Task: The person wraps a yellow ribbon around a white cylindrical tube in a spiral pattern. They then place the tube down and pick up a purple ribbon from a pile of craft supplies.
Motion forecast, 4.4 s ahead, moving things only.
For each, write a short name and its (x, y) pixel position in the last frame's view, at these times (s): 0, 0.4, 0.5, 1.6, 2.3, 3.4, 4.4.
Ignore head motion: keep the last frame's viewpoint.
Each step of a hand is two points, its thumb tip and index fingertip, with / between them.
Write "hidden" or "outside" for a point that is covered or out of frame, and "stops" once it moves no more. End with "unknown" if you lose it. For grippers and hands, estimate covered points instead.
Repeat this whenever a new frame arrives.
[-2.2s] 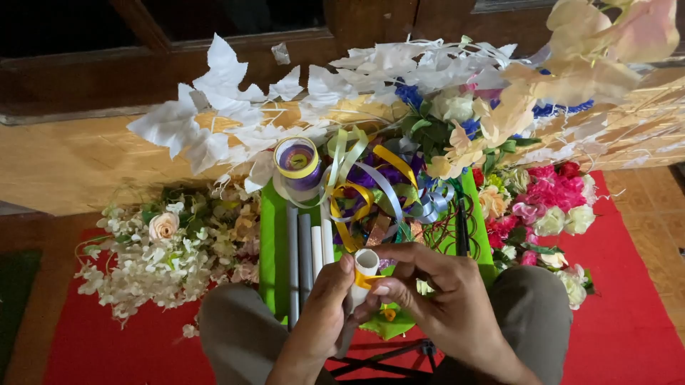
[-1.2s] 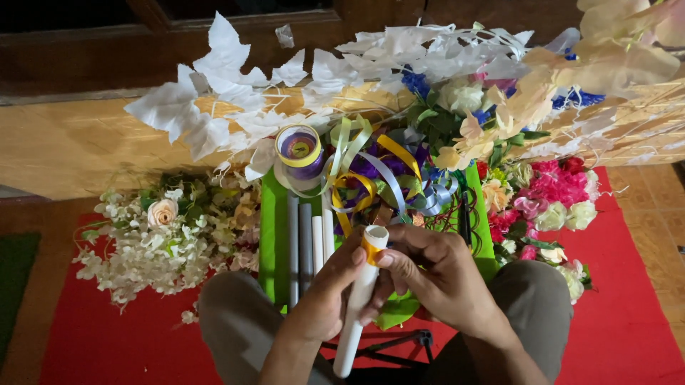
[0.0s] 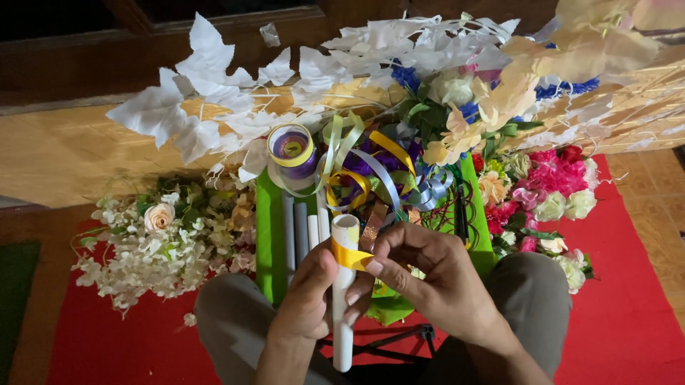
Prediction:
white cylindrical tube: (344, 292) (345, 284) (345, 284) (347, 284) (349, 287) (356, 251) (355, 271)
yellow satin ribbon: (351, 257) (353, 255) (353, 256) (357, 255) (358, 250) (365, 229) (364, 241)
left hand: (327, 256)/(370, 253) (326, 251)/(369, 255) (325, 249)/(370, 255) (339, 251)/(371, 243) (338, 248)/(371, 215) (356, 262)/(351, 211) (360, 271)/(362, 233)
right hand: (369, 265)/(369, 269) (369, 265)/(373, 267) (368, 266)/(372, 266) (368, 261)/(375, 263) (361, 265)/(351, 264) (377, 249)/(388, 263) (378, 253)/(373, 257)

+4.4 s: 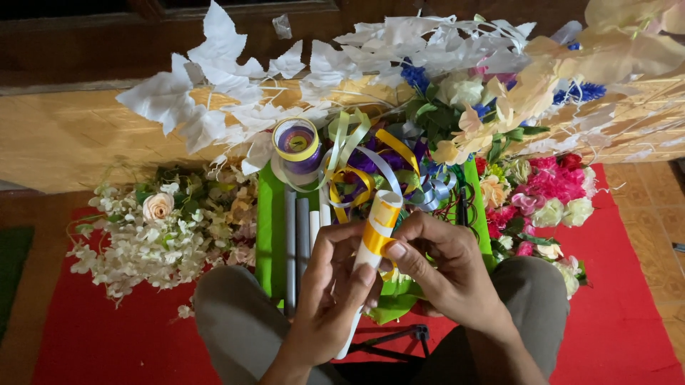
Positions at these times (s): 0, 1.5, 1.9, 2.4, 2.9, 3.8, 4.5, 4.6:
white cylindrical tube: (365, 267) (369, 278) (371, 278) (379, 255) (381, 260) (367, 270) (368, 276) (369, 277)
yellow satin ribbon: (376, 237) (381, 242) (385, 244) (391, 229) (389, 229) (373, 239) (375, 247) (376, 249)
left hand: (370, 267)/(372, 230) (373, 272)/(382, 246) (373, 269)/(371, 209) (387, 269)/(366, 230) (383, 267)/(380, 234) (365, 251)/(383, 248) (357, 258)/(378, 211) (360, 260)/(387, 223)
right hand: (390, 249)/(384, 254) (392, 254)/(391, 262) (394, 262)/(378, 254) (393, 246)/(386, 236) (398, 253)/(401, 248) (384, 260)/(384, 255) (384, 271)/(371, 254) (384, 277)/(364, 258)

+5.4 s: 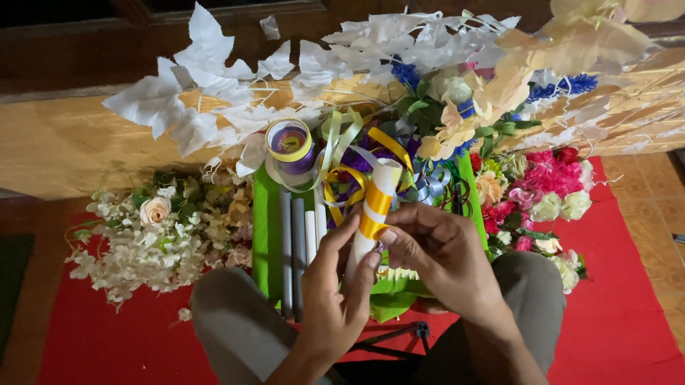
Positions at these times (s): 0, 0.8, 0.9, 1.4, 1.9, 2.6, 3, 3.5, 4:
white cylindrical tube: (366, 235) (373, 243) (373, 242) (365, 259) (369, 244) (362, 257) (361, 257) (362, 243) (359, 249)
yellow satin ribbon: (374, 215) (383, 220) (380, 218) (373, 227) (377, 217) (367, 230) (365, 226) (366, 215) (360, 220)
left hand: (371, 258)/(357, 217) (366, 258)/(375, 224) (361, 254)/(374, 225) (356, 256)/(369, 243) (361, 250)/(375, 262) (345, 253)/(386, 233) (348, 248)/(381, 255) (356, 247)/(391, 256) (346, 246)/(378, 274)
right hand: (383, 239)/(373, 227) (386, 248)/(378, 232) (381, 248)/(383, 238) (374, 263)/(365, 234) (376, 255)/(365, 238) (369, 271)/(355, 256) (370, 269)/(356, 252) (366, 255)/(358, 234) (370, 261)/(358, 242)

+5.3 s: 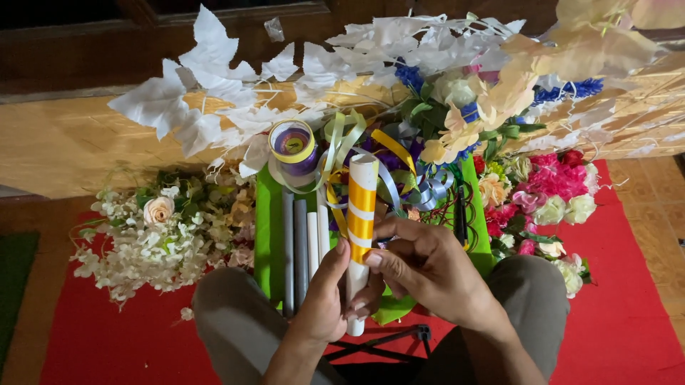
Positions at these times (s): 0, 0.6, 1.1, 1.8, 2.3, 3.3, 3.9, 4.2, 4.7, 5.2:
white cylindrical tube: (360, 244) (360, 237) (369, 230) (361, 236) (362, 227) (366, 220) (372, 216) (366, 219) (368, 217) (361, 223)
yellow satin ribbon: (361, 222) (363, 216) (372, 214) (364, 206) (365, 197) (371, 193) (377, 193) (369, 197) (373, 197) (364, 207)
left hand: (343, 242)/(383, 262) (348, 244)/(387, 228) (353, 242)/(389, 224) (343, 240)/(385, 265) (350, 240)/(379, 270) (351, 240)/(385, 276) (355, 240)/(378, 277) (347, 241)/(383, 278) (353, 244)/(389, 234) (344, 248)/(395, 252)
right hand: (367, 262)/(358, 247) (369, 257)/(366, 241) (373, 252)/(361, 232) (368, 258)/(351, 241) (368, 249)/(357, 236) (374, 248)/(358, 231) (372, 246)/(361, 233) (375, 255)/(357, 234) (370, 257)/(359, 241) (365, 271)/(348, 253)

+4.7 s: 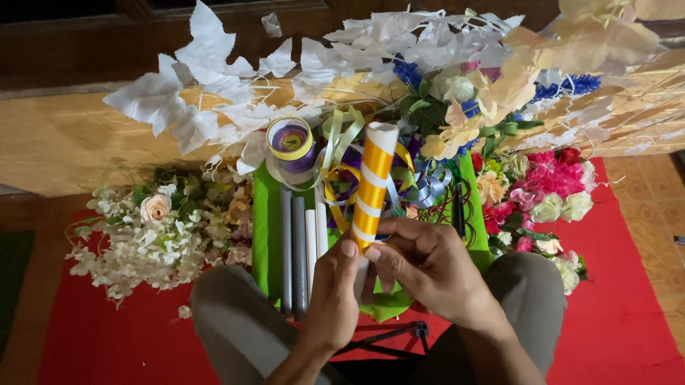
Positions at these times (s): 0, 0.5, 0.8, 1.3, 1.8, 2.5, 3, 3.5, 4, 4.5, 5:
white cylindrical tube: (367, 214) (360, 220) (369, 216) (367, 217) (376, 207) (372, 207) (379, 202) (373, 206) (384, 194) (385, 199) (377, 198)
yellow satin ribbon: (371, 195) (363, 204) (373, 200) (370, 202) (380, 194) (376, 192) (385, 184) (379, 187) (390, 176) (390, 184) (381, 186)
left hand: (351, 241)/(388, 232) (342, 245)/(394, 249) (351, 243)/(387, 237) (343, 244)/(376, 281) (348, 245)/(381, 262) (346, 241)/(371, 282) (361, 252)/(385, 255) (352, 247)/(384, 268) (352, 239)/(379, 264) (351, 244)/(380, 277) (340, 243)/(377, 276)
right hand: (368, 255)/(357, 239) (364, 268)/(346, 251) (369, 257)/(360, 244) (369, 266)/(354, 254) (371, 256)/(362, 245) (370, 261)/(352, 251) (374, 254)/(364, 245) (370, 266)/(357, 253) (369, 253)/(363, 236) (373, 258)/(364, 249) (371, 269)/(357, 259)

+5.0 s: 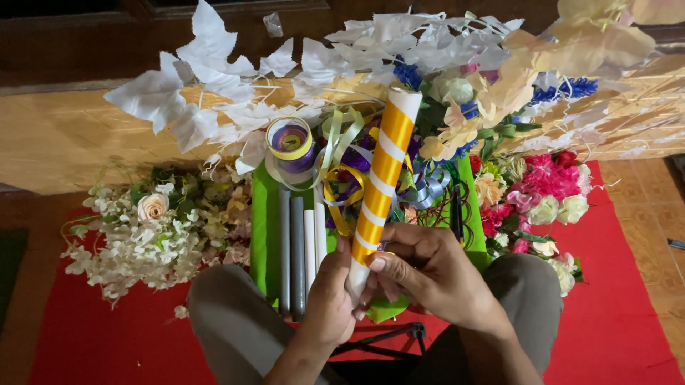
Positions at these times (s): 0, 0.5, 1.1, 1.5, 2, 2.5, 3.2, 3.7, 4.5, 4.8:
white cylindrical tube: (378, 197) (387, 182) (372, 190) (371, 192) (363, 189) (379, 181) (383, 182) (394, 183) (400, 181) (397, 178)
yellow satin ribbon: (381, 185) (389, 173) (375, 179) (374, 179) (365, 175) (383, 167) (385, 174) (396, 178) (404, 172) (402, 166)
left hand: (340, 241)/(377, 274) (355, 247)/(388, 250) (343, 231)/(374, 260) (345, 235)/(372, 252) (344, 234)/(374, 246) (354, 236)/(383, 246) (353, 243)/(389, 257) (353, 242)/(401, 232) (355, 247)/(397, 292) (355, 247)/(380, 279)
right hand: (372, 267)/(358, 257) (372, 250)/(361, 238) (364, 257)/(353, 242) (363, 262)/(352, 244) (365, 251)/(356, 233) (368, 246)/(363, 230) (373, 245)/(366, 237) (380, 257)/(365, 250) (382, 253)/(368, 247) (379, 251)/(365, 243)

